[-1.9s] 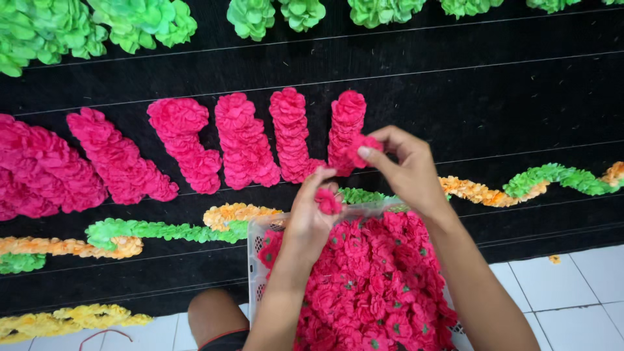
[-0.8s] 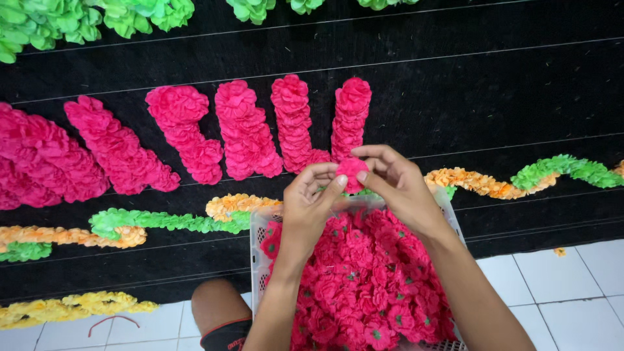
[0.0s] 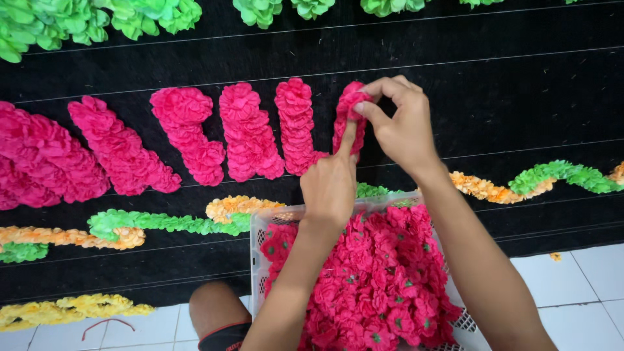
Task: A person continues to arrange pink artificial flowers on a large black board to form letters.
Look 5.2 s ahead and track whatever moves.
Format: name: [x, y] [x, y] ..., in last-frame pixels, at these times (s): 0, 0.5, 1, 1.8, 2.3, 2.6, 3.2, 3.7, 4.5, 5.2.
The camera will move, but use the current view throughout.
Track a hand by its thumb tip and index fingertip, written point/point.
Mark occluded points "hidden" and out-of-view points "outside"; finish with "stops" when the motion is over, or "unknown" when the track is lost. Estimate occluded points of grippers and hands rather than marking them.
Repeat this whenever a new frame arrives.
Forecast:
pink artificial flower: [357, 102] [356, 88] [357, 93] stops
pink artificial flower: hidden hidden hidden hidden hidden [348, 281] [359, 294] [390, 278] [394, 293] [402, 283]
pink artificial flower: hidden hidden hidden hidden hidden hidden [326, 294] [315, 283] [313, 277] hidden
left hand: [354, 165]/[356, 124] [357, 162]/[355, 119] [370, 266]/[360, 243] outside/[346, 304] [345, 329]/[337, 311] [344, 313]/[338, 291] [345, 300]/[339, 286] [333, 300]/[317, 275] [330, 289]/[318, 273] [358, 307]/[360, 300]
right hand: [357, 110]/[360, 104] [360, 91]/[381, 92] [380, 123]/[388, 150] [415, 350]/[398, 331] [406, 349]/[397, 321] [411, 312]/[400, 305] [376, 314]/[370, 290] [396, 285]/[396, 273] [402, 298]/[397, 286] [398, 290]/[398, 279]

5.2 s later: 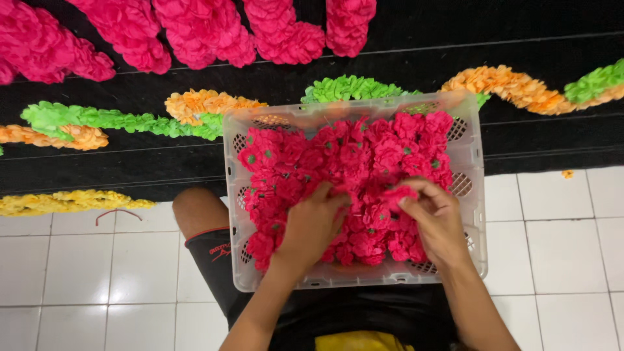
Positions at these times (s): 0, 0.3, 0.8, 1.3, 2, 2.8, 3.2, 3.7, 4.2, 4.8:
pink artificial flower: [398, 198] [402, 115] [387, 46] [407, 38] [395, 99] [388, 49] [387, 29] [391, 31] hidden hidden
pink artificial flower: hidden hidden hidden hidden hidden hidden hidden [390, 104] [392, 32] [399, 18]
pink artificial flower: hidden hidden hidden hidden hidden hidden hidden hidden [345, 115] [365, 101]
left hand: [346, 217]/[349, 211] [358, 207]/[360, 207] [351, 173]/[357, 169] [343, 159]/[347, 164] [340, 163]/[345, 169] [339, 164]/[340, 167] [341, 161]/[341, 164] [350, 129]/[362, 122] [346, 133]/[345, 125] [366, 119]/[366, 130]
right hand: [391, 206]/[393, 194] [396, 125]/[402, 111] [390, 48]/[384, 40] [414, 41]/[414, 30] [406, 104]/[394, 99] [385, 54]/[393, 47] [384, 30]/[416, 22] [392, 112]/[400, 98] [394, 41]/[398, 30] [379, 73]/[376, 78]

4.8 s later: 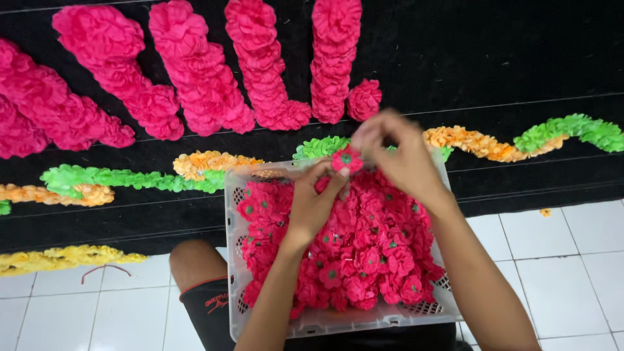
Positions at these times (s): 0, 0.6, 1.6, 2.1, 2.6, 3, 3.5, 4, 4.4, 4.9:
pink artificial flower: [346, 160] [362, 156] [383, 148] [392, 154] [403, 160] [412, 166] [367, 100] [374, 83] [368, 86] [368, 86]
pink artificial flower: hidden [339, 178] [349, 170] [352, 171] [356, 172] [359, 172] [359, 162] [359, 152] [371, 154] [385, 133]
pink artificial flower: hidden hidden hidden hidden hidden hidden hidden hidden [330, 158] [303, 154]
left hand: [348, 175]/[349, 184] [344, 198]/[337, 183] [354, 182]/[338, 154] [296, 245]/[291, 263] [360, 186]/[360, 168] [361, 187]/[370, 132] [360, 173]/[367, 123] [363, 165]/[358, 138] [359, 162]/[349, 150] [334, 152]/[319, 137]
right hand: [356, 139]/[353, 143] [368, 163]/[367, 143] [383, 157]/[386, 145] unknown

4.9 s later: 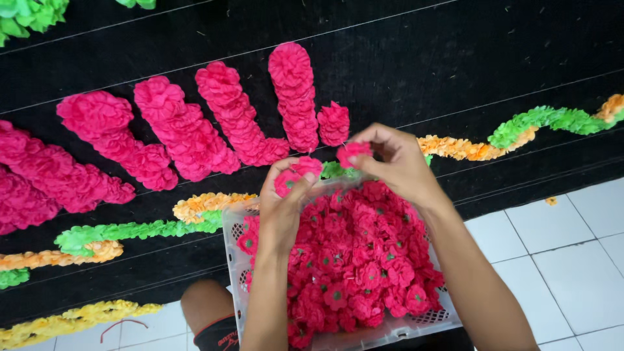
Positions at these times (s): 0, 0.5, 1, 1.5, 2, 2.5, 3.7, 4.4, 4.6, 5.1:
pink artificial flower: [354, 154] [346, 136] [339, 113] [351, 110] hidden hidden hidden hidden hidden hidden
pink artificial flower: [307, 169] [318, 160] [320, 168] [336, 172] [373, 166] [366, 164] [343, 99] hidden hidden hidden
pink artificial flower: [288, 183] [295, 179] [298, 184] [305, 189] [311, 195] [316, 200] [336, 167] [348, 104] [357, 104] [349, 100]
left hand: [315, 177]/[301, 165] [319, 171]/[311, 162] [320, 177]/[314, 171] [320, 179]/[315, 178] unknown
right hand: [346, 169]/[349, 154] [344, 152]/[346, 133] [334, 112]/[342, 105] [343, 159]/[348, 142] [366, 178]/[367, 152] [356, 173]/[356, 156] [344, 161]/[344, 152] [354, 109]/[356, 106] [357, 111]/[361, 98] [354, 112]/[350, 106]

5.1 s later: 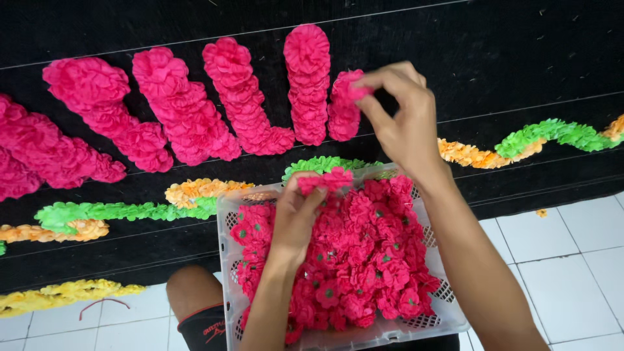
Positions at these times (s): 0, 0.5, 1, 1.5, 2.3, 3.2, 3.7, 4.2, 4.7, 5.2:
pink artificial flower: [353, 86] [346, 68] [346, 68] [346, 68] hidden hidden hidden hidden hidden hidden
pink artificial flower: [336, 179] [331, 157] [367, 110] [364, 98] [348, 50] hidden hidden hidden hidden hidden
pink artificial flower: [310, 183] [299, 166] [298, 152] [352, 134] [361, 116] [349, 54] hidden hidden hidden hidden
pink artificial flower: hidden hidden hidden hidden hidden [303, 145] [383, 184] hidden hidden hidden
pink artificial flower: hidden hidden hidden hidden hidden hidden hidden hidden [379, 265] [388, 106]
left hand: [326, 193]/[322, 185] [322, 172]/[314, 161] [305, 155]/[307, 141] [353, 149]/[351, 102] [367, 143]/[356, 82] [325, 149]/[336, 138] [361, 267]/[356, 235] [376, 297]/[368, 272] [369, 262]/[370, 254] [339, 140]/[343, 77]
right hand: [357, 100]/[354, 93] [350, 91]/[361, 92] [360, 116]/[366, 102] [364, 104]/[365, 96] [364, 123]/[364, 118] [358, 63]/[373, 59] [382, 194]/[382, 184] [399, 290]/[395, 275] [392, 284]/[380, 263] [385, 117]/[395, 109]

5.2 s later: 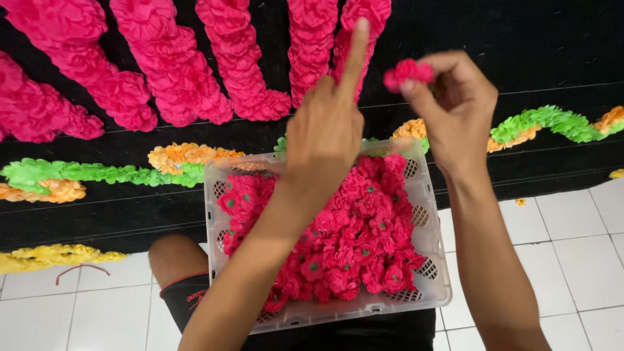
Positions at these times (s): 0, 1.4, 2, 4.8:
translucent plastic basket of pink flowers: [324, 234] [324, 234] [324, 234] [275, 214]
pink artificial flower: [408, 75] outside outside hidden
left hand: [347, 112]/[361, 38] [350, 108]/[360, 27] [323, 247]/[318, 217] [266, 306]/[265, 293]
right hand: [403, 88]/[414, 79] outside outside/[393, 41] unknown

